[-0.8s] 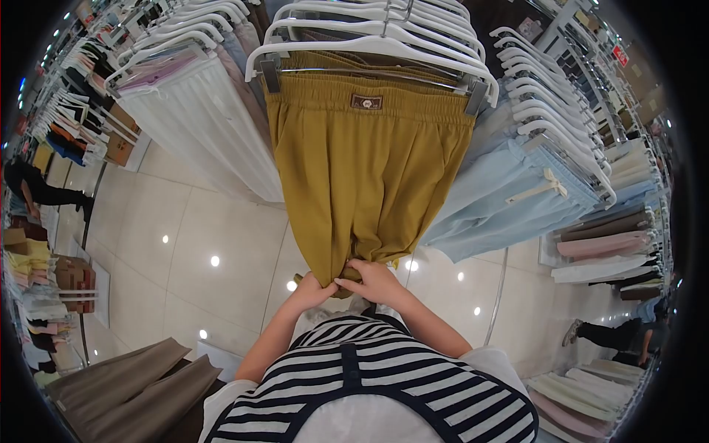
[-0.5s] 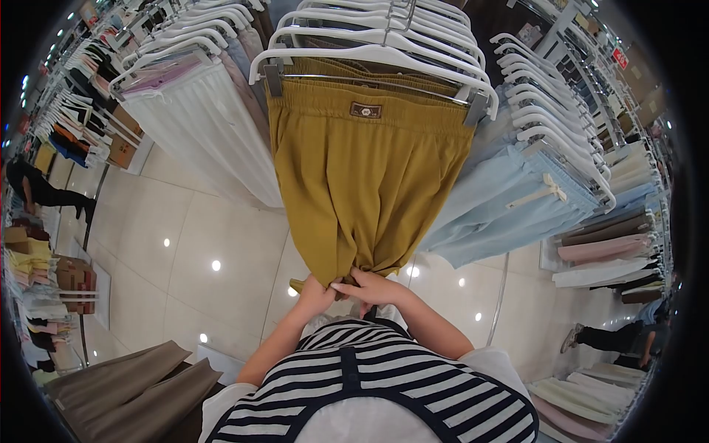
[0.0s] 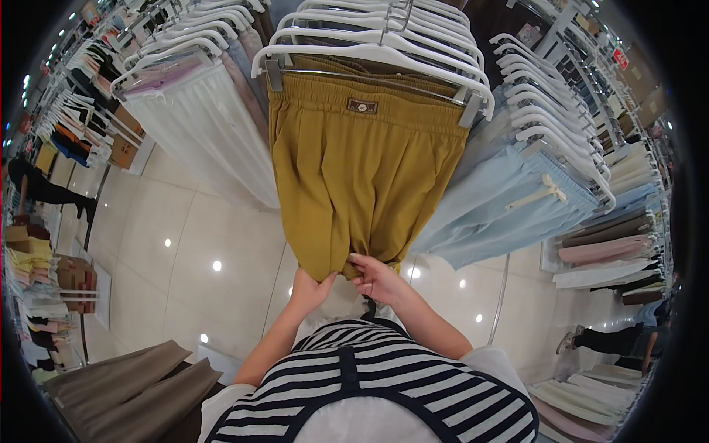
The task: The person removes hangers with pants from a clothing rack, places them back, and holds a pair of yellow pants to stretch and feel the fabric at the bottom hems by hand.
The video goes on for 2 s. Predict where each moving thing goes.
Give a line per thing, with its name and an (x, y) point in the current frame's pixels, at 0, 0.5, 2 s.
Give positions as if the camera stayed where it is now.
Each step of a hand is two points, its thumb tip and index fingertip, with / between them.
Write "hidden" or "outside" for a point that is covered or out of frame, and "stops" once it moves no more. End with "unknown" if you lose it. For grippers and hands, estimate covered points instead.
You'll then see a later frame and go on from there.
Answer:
left hand: (333, 271)/(334, 265) (330, 269)/(330, 266) (316, 275)/(319, 269)
right hand: (357, 257)/(343, 260) (364, 258)/(345, 253) (385, 259)/(382, 253)

